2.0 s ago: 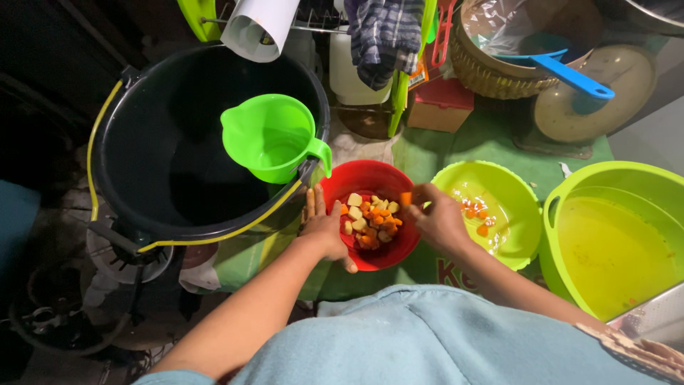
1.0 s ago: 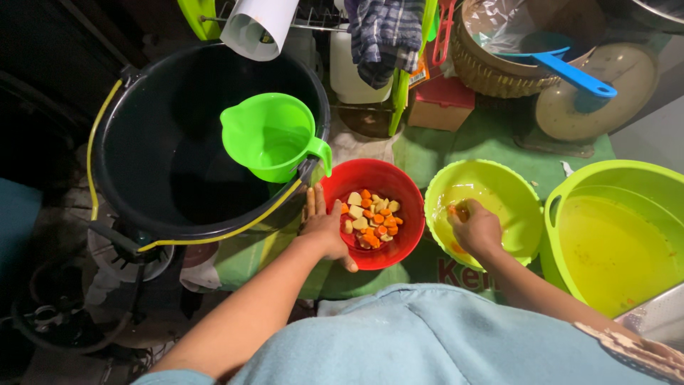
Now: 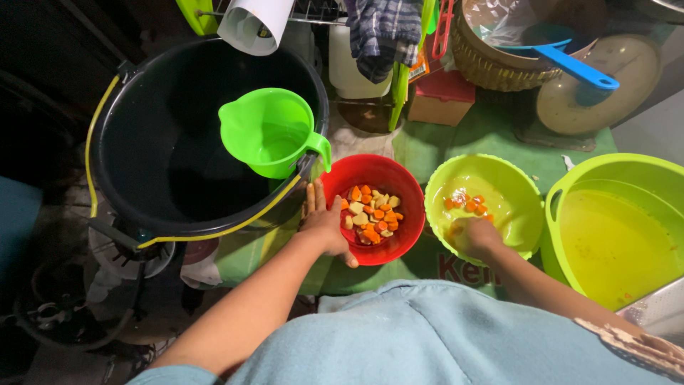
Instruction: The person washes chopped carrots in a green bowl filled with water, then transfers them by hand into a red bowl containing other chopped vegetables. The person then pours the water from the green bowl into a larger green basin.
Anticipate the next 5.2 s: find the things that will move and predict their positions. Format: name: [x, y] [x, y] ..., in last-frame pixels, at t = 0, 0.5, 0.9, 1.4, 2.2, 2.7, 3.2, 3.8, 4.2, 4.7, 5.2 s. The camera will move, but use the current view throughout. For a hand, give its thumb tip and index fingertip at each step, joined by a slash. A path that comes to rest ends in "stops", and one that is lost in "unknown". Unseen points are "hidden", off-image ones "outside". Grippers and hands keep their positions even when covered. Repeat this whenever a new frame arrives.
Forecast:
right hand: [453, 237]/[456, 230] [429, 197]/[435, 191] [431, 200]/[432, 194] [461, 242]/[459, 236] [462, 233]/[466, 225] [466, 233]/[468, 226] [463, 232]/[468, 226] [413, 203]/[416, 201] [433, 202]/[428, 193] [457, 235]/[463, 220] [463, 231]/[464, 221]

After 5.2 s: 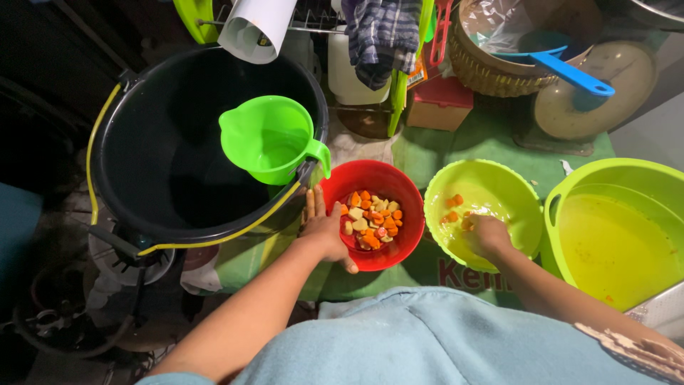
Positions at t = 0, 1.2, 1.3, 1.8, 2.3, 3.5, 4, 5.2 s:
right hand: [463, 235]/[464, 226] [458, 242]/[457, 234] [449, 232]/[452, 226] [419, 202]/[418, 196] [453, 246]/[451, 243] [471, 225]/[468, 217] [445, 212]/[449, 207] [471, 227]/[464, 218]

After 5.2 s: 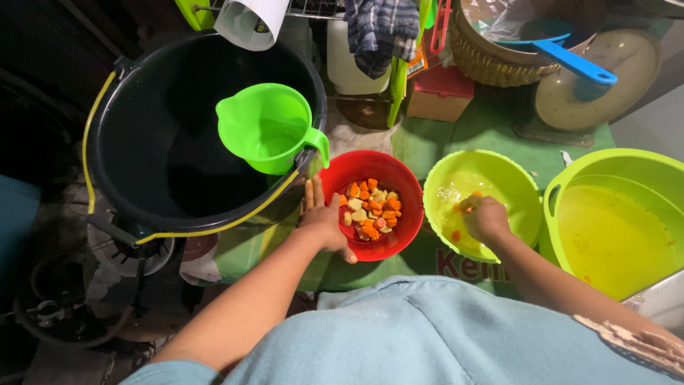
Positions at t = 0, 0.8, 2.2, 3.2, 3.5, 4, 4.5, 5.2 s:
right hand: [469, 218]/[462, 209] [456, 226]/[458, 218] [454, 208]/[461, 186] [460, 215]/[462, 206] [455, 225]/[453, 216] [446, 175]/[445, 172] [463, 212]/[461, 206] [466, 220]/[463, 211]

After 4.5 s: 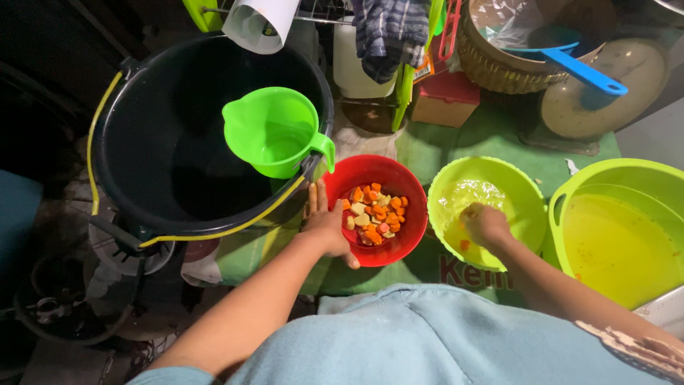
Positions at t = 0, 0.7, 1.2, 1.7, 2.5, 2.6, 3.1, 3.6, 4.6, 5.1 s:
chopped carrot pieces: hidden [469, 216] [440, 193] hidden hidden hidden hidden hidden hidden hidden
chopped carrot pieces: hidden hidden hidden hidden [460, 220] [473, 214] [463, 200] hidden hidden hidden
chopped carrot pieces: hidden hidden hidden hidden hidden hidden hidden [460, 211] [441, 215] hidden
right hand: [465, 221]/[464, 216] [469, 230]/[466, 221] [439, 199]/[442, 191] [457, 210]/[461, 198] [463, 228]/[459, 220] [470, 223]/[469, 210] [455, 200]/[457, 191] [455, 216]/[457, 197] [437, 226]/[440, 221] [448, 228]/[449, 222]

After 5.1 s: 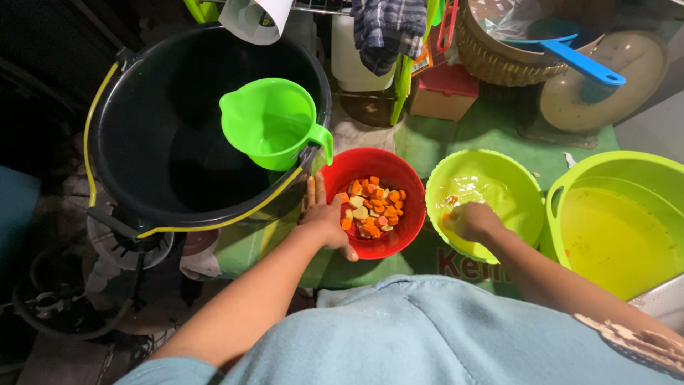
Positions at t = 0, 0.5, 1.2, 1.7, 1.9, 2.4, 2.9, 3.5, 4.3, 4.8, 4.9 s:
left hand: [354, 260]/[336, 189] [354, 261]/[336, 190] [355, 259]/[337, 188] [355, 259]/[337, 189] [355, 259]/[336, 189] [355, 259]/[336, 189] [355, 257]/[338, 189] [353, 258]/[338, 189] [442, 224]/[450, 210] [443, 235]/[447, 225] [443, 239]/[449, 219]
right hand: [448, 221]/[449, 215] [410, 188]/[413, 182] [463, 215]/[460, 209] [462, 216]/[462, 211] [467, 220]/[468, 205] [410, 184]/[414, 171] [368, 222]/[360, 191] [362, 244]/[352, 231] [454, 233]/[475, 198] [461, 235]/[467, 213] [461, 244]/[470, 211]

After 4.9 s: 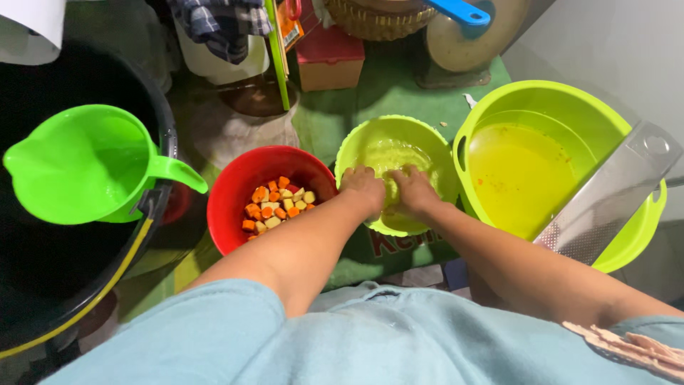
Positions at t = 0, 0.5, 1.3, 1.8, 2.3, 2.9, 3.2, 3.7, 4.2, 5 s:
small green bowl with scalloped rim: [397, 174] [397, 174] [403, 177] [400, 179] [394, 165] [380, 147] [379, 148] [388, 151] [472, 162] [538, 158]
left hand: [371, 213]/[373, 190] [375, 205]/[379, 199] [354, 177]/[347, 147] [340, 162]/[342, 150] [334, 140]/[335, 129] [314, 126]/[313, 112] [313, 122]/[313, 109] [321, 125]/[323, 109] [394, 132]/[386, 114] [488, 108]/[465, 87]
right hand: [391, 211]/[391, 174] [396, 193]/[389, 184] [426, 205]/[432, 198] [429, 214]/[431, 218] [426, 205]/[431, 194] [425, 186]/[425, 178] [427, 188]/[430, 183] [453, 187]/[456, 179] [535, 192]/[547, 175] [567, 198]/[569, 184]

